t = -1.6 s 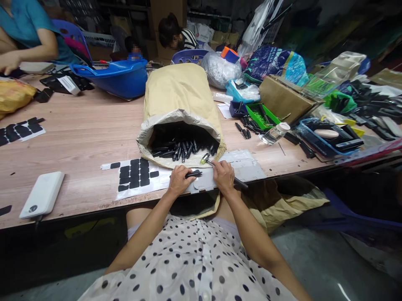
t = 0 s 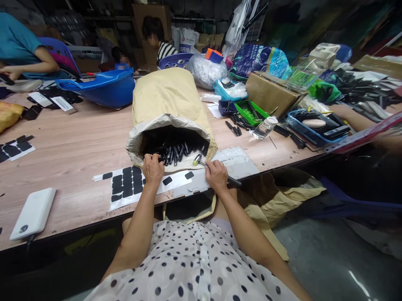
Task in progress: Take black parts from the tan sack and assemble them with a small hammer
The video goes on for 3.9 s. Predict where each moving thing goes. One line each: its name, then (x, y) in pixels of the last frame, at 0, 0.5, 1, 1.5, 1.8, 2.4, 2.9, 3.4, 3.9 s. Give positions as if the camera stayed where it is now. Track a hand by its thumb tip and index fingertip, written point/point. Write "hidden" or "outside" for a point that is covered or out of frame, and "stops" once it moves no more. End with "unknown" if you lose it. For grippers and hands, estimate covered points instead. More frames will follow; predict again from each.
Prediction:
small hammer with yellow tip and black handle: (218, 171) (218, 172) (214, 184) (214, 189) (213, 188) (218, 173) stops
black plastic part: (158, 160) (186, 175) (186, 176) (187, 175) (186, 175) (187, 176) (194, 197) hidden hidden
left hand: (160, 161)/(161, 158) (187, 178)/(187, 174) (186, 178)/(186, 176) (187, 178)/(187, 176) (187, 178)/(188, 176) (187, 178)/(187, 176) (195, 210)/(196, 208) (194, 187)/(194, 183) (188, 147)/(184, 146)
right hand: (207, 167)/(204, 162) (206, 167)/(204, 162) (205, 175)/(199, 168) (203, 181)/(195, 172) (202, 179)/(194, 172) (206, 168)/(204, 163) stops

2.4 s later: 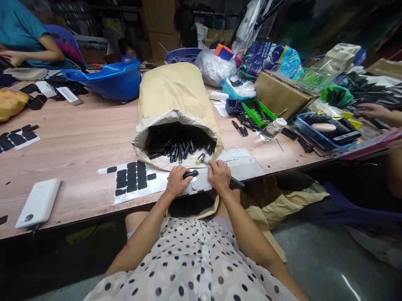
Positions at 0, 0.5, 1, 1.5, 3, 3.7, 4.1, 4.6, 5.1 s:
small hammer with yellow tip and black handle: (221, 172) (220, 172) (220, 172) (219, 172) (216, 184) (215, 186) (222, 173) stops
black plastic part: (190, 174) (196, 195) hidden hidden hidden hidden hidden hidden hidden
black plastic part: hidden hidden hidden hidden (189, 174) (188, 174) (189, 173) (193, 184) hidden
left hand: (190, 176)/(190, 174) (196, 208)/(198, 206) (197, 185)/(197, 181) (193, 144)/(189, 143) (187, 177)/(189, 173) (187, 177)/(190, 173) (187, 177)/(188, 173) (192, 185)/(194, 182) (196, 197)/(198, 199)
right hand: (210, 167)/(207, 162) (209, 166)/(207, 162) (209, 166)/(206, 162) (208, 166)/(205, 162) (207, 175)/(200, 168) (203, 178)/(196, 171) (211, 167)/(207, 162) stops

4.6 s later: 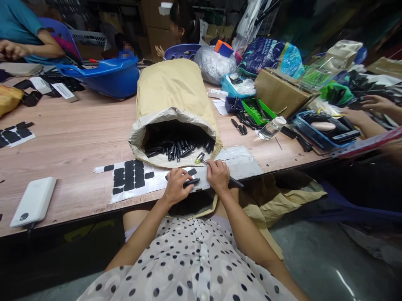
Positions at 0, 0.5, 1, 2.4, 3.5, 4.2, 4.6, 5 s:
small hammer with yellow tip and black handle: (220, 172) (220, 172) (220, 173) (216, 181) (224, 174) (223, 173) stops
black plastic part: hidden hidden (155, 152) (189, 172) (190, 173) (202, 208) hidden hidden
left hand: (191, 184)/(192, 181) (194, 196)/(196, 197) (154, 155)/(154, 150) (189, 174)/(189, 171) (188, 176)/(190, 172) (200, 209)/(201, 207) (193, 213)/(195, 205) (155, 154)/(155, 153)

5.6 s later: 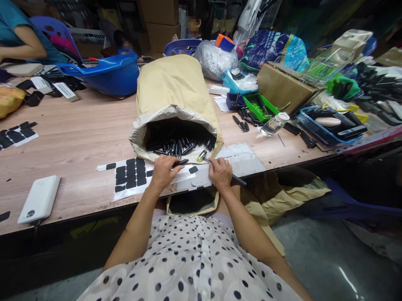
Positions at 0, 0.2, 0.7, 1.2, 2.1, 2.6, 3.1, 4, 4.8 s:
small hammer with yellow tip and black handle: (223, 171) (222, 170) (218, 179) (217, 185) (224, 171) (222, 171) (222, 171) (222, 171) (217, 185)
black plastic part: (180, 163) (189, 170) (190, 171) (190, 170) (190, 171) (204, 205) hidden hidden hidden
left hand: (180, 165)/(179, 162) (190, 171)/(190, 169) (191, 173)/(190, 171) (191, 173)/(191, 171) (190, 174)/(190, 171) (203, 208)/(205, 205) (195, 184)/(196, 185) (188, 172)/(191, 168) (190, 173)/(191, 169)
right hand: (211, 164)/(208, 158) (210, 164)/(207, 158) (211, 170)/(205, 162) (208, 177)/(200, 167) (212, 164)/(208, 159) (211, 164)/(208, 158) (210, 164)/(207, 159) (210, 164)/(207, 159) (207, 175)/(201, 167)

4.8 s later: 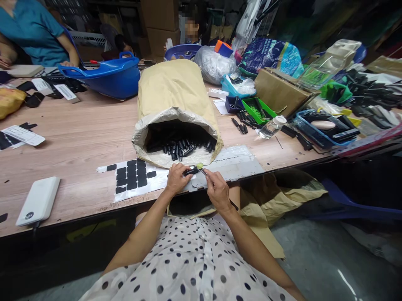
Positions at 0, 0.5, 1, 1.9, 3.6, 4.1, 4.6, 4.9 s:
small hammer with yellow tip and black handle: (217, 186) (214, 186) (225, 171) stops
right hand: (208, 176)/(201, 169) (204, 177)/(197, 170) (214, 163)/(210, 158) (212, 164)/(210, 159) (216, 185)/(215, 187) (225, 194)/(222, 197) unknown

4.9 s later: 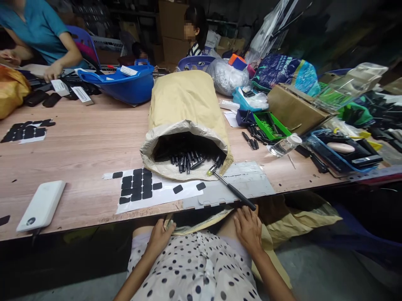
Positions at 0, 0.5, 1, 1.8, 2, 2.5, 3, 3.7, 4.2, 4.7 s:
small hammer with yellow tip and black handle: (232, 188) (232, 188) (232, 188) (231, 187) (230, 185) (230, 185) (217, 202) (210, 207) (227, 192) (226, 190)
black plastic part: hidden hidden hidden hidden (181, 163) (179, 168) (189, 185) stops
left hand: (173, 222)/(166, 228) (173, 221)/(169, 226) (168, 227)/(167, 230) (176, 178)/(178, 177) (182, 165)/(180, 167) (179, 173)/(177, 172) (188, 187)/(188, 184) (189, 188)/(189, 185) (188, 189)/(188, 185) (190, 191)/(190, 190)
right hand: (234, 215)/(233, 210) (242, 207)/(242, 206) (253, 219)/(252, 229) (240, 187)/(239, 183) (229, 183)/(229, 179) (228, 183)/(228, 182) (213, 200)/(211, 191) (208, 203)/(199, 191) (224, 189)/(218, 179) (222, 186)/(217, 177)

